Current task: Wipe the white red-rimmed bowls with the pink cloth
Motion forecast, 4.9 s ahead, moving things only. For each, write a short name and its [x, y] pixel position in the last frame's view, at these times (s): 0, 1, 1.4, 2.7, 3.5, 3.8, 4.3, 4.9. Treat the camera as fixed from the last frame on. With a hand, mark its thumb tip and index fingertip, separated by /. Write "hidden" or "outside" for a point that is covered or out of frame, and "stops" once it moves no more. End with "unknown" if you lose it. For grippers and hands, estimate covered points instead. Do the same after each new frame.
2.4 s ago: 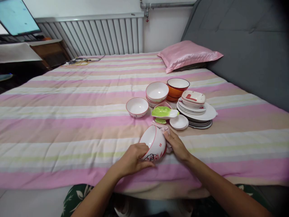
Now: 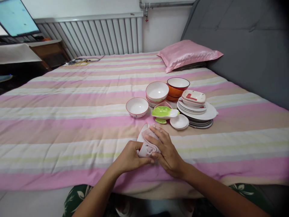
white red-rimmed bowl with floral print: [147, 141] [149, 143] [152, 137] [152, 141] [140, 133] [138, 134] [137, 134] [142, 134]
pink cloth: [150, 140] [160, 139] [154, 133] [166, 136] [158, 141] [153, 142] [149, 141] [146, 147]
left hand: [154, 161]/[148, 160] [156, 166]/[151, 163] [159, 155]/[156, 152] [152, 154]/[146, 159] [132, 129]/[135, 127] [129, 128]/[132, 125] [129, 128]/[131, 125] [138, 131]/[143, 129]
right hand: [152, 154]/[146, 136] [160, 137]/[152, 125] [153, 149]/[148, 134] [165, 123]/[155, 128] [158, 134]/[152, 130] [152, 141]/[152, 126] [148, 149]/[151, 132] [154, 155]/[143, 146]

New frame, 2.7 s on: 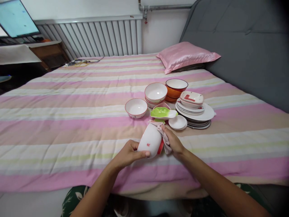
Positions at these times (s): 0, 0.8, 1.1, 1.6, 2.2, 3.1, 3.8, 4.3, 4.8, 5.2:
white red-rimmed bowl with floral print: [150, 141] [139, 134] [136, 134] [136, 135] [140, 135] [143, 138] [144, 140] [143, 138] [141, 136] [137, 135]
pink cloth: [164, 137] [156, 142] [151, 143] [148, 142] [145, 148] [161, 132] [159, 137] [161, 137] [160, 137] [155, 140]
left hand: [150, 154]/[144, 160] [130, 130]/[133, 127] [128, 129]/[131, 126] [127, 129]/[130, 126] [136, 132]/[141, 130] [132, 130]/[141, 131] [135, 132]/[144, 138] [132, 130]/[140, 130] [128, 128]/[135, 128] [125, 127]/[132, 126]
right hand: [163, 124]/[154, 128] [156, 135]/[150, 130] [151, 142]/[150, 126] [147, 150]/[149, 133] [152, 156]/[141, 147] [166, 136]/[160, 126] [164, 141]/[153, 139] [165, 138]/[156, 134] [162, 139]/[155, 134] [160, 144]/[151, 135]

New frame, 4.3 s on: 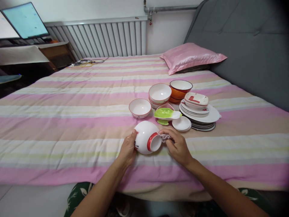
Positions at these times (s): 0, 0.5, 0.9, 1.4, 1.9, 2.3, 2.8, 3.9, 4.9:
white red-rimmed bowl with floral print: [147, 137] [145, 136] [141, 135] [142, 135] [147, 137] [146, 138] [145, 137] [142, 144] [126, 128]
pink cloth: [165, 137] [164, 138] [159, 140] [154, 149] [162, 132] [160, 137] [155, 140] [136, 128] [139, 129]
left hand: [136, 129]/[144, 130] [133, 127]/[139, 127] [129, 126]/[136, 125] [128, 127]/[137, 126] [139, 131]/[149, 134] [141, 132]/[149, 134] [139, 131]/[148, 132] [128, 129]/[139, 130] [107, 126]/[121, 119]
right hand: [169, 139]/[160, 134] [166, 139]/[159, 133] [163, 144]/[155, 135] [162, 152]/[151, 146] [169, 137]/[160, 129] [165, 139]/[155, 134] [159, 147]/[150, 143] [138, 139]/[132, 140] [141, 117]/[135, 111]

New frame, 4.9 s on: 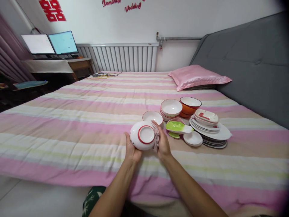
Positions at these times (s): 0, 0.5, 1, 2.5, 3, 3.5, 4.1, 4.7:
white red-rimmed bowl with floral print: [143, 136] [149, 132] [146, 138] [140, 134] [146, 133] [144, 137] [136, 135] [142, 129]
pink cloth: [156, 137] [162, 136] [158, 131] [151, 129] [162, 130] [150, 123] [145, 132] [133, 136]
left hand: [126, 132]/[138, 127] [135, 133]/[143, 127] [131, 129]/[144, 126] [125, 130]/[136, 124] [131, 131]/[141, 125] [129, 128]/[140, 126] [122, 131]/[136, 125] [133, 131]/[140, 127]
right hand: [159, 126]/[153, 121] [161, 120]/[156, 122] [149, 119]/[150, 123] [150, 119]/[147, 121] [154, 115]/[154, 115] [147, 118]/[147, 121] [141, 137]/[147, 123] [132, 142]/[128, 132]

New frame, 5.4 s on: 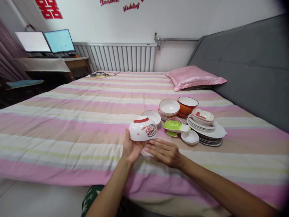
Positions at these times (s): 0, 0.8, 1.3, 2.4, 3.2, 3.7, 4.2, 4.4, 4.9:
white red-rimmed bowl with floral print: [143, 129] [163, 141] [170, 134] [163, 141] [165, 142] [163, 143] [166, 144] stops
pink cloth: [148, 151] [183, 151] [178, 149] [166, 151] [166, 153] [163, 152] [163, 156] [164, 153] [165, 152]
left hand: [128, 128]/[140, 123] [151, 136]/[159, 134] [168, 145]/[166, 135] [160, 145]/[160, 140] [162, 145]/[159, 137] [160, 144]/[159, 137] [166, 148]/[160, 141] [165, 146]/[160, 140] [167, 149]/[160, 142]
right hand: [152, 157]/[145, 151] [180, 133]/[167, 135] [171, 151]/[171, 148] [165, 157]/[161, 146] [166, 157]/[156, 149] [168, 160]/[160, 152] [161, 163]/[159, 161] [167, 160]/[159, 154] [163, 159]/[161, 160]

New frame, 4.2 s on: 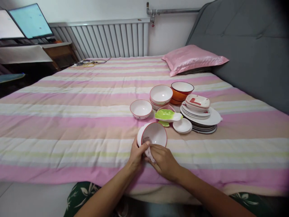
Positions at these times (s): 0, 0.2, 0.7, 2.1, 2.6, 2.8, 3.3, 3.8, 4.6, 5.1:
pink cloth: [149, 151] [151, 147] [152, 146] [153, 147] [155, 142] [155, 146] [156, 138] [152, 137] [162, 144] [157, 136]
left hand: [151, 143]/[147, 135] [150, 141]/[147, 133] [152, 144]/[147, 136] [153, 144]/[148, 135] [151, 139]/[151, 135] [153, 142]/[150, 136] [153, 143]/[151, 134] [153, 143]/[152, 135] [144, 134]/[149, 135] [144, 133]/[148, 135]
right hand: [147, 158]/[145, 156] [154, 154]/[146, 148] [148, 154]/[147, 154] [151, 153]/[152, 154] [159, 152]/[150, 144] [154, 153]/[151, 151] [149, 161]/[149, 141] [150, 166]/[144, 141] [152, 147]/[156, 150] [158, 151]/[152, 143]

